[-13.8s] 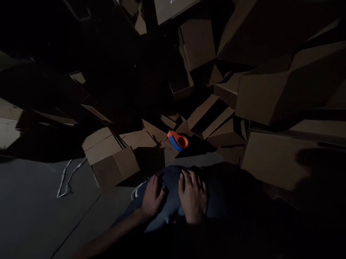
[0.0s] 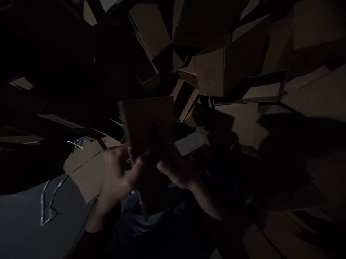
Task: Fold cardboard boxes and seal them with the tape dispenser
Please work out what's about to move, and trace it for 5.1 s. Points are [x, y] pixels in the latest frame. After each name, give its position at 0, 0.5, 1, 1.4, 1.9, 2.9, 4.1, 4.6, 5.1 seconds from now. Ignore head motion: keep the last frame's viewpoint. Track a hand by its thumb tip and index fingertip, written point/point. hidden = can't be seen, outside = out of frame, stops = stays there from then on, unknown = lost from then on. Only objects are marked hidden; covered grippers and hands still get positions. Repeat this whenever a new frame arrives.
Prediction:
small brown folding cardboard box: [150, 147] [87, 196] [87, 188] [97, 183] [92, 194] [101, 195] [92, 193] [100, 188] [95, 186]
left hand: [145, 151]/[137, 166] [51, 190]/[47, 206] [66, 184]/[64, 199] [89, 173]/[91, 181] [90, 181]/[93, 187] [75, 170]/[93, 162] [86, 166]/[91, 176] [89, 165]/[98, 171] [66, 175]/[77, 183]
right hand: [152, 162]/[144, 147] [133, 152]/[134, 154] [134, 156]/[130, 159] [111, 169]/[112, 165] [73, 176]/[75, 162] [79, 177]/[80, 171] [82, 165]/[98, 170] [90, 159]/[95, 158] [96, 160]/[103, 166]

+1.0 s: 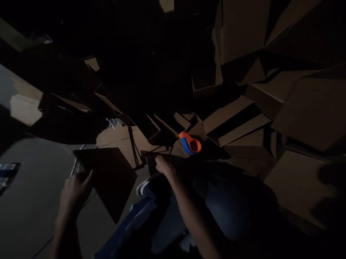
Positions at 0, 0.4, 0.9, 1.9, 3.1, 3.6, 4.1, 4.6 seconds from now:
small brown folding cardboard box: [110, 178] [119, 176] [112, 188] [119, 194] [114, 197] [121, 193] [117, 186] [113, 184]
left hand: [96, 168]/[90, 181] [115, 164]/[114, 171] [114, 174]/[114, 178] [106, 158]/[121, 153] [117, 164]/[117, 173] [121, 168]/[125, 174] [99, 171]/[105, 177] [87, 162]/[90, 174]
right hand: [158, 163]/[152, 162] [134, 169]/[136, 163] [103, 165]/[108, 150] [108, 171]/[109, 161] [115, 166]/[126, 175] [122, 157]/[125, 154] [125, 156]/[129, 163] [132, 154]/[133, 154]

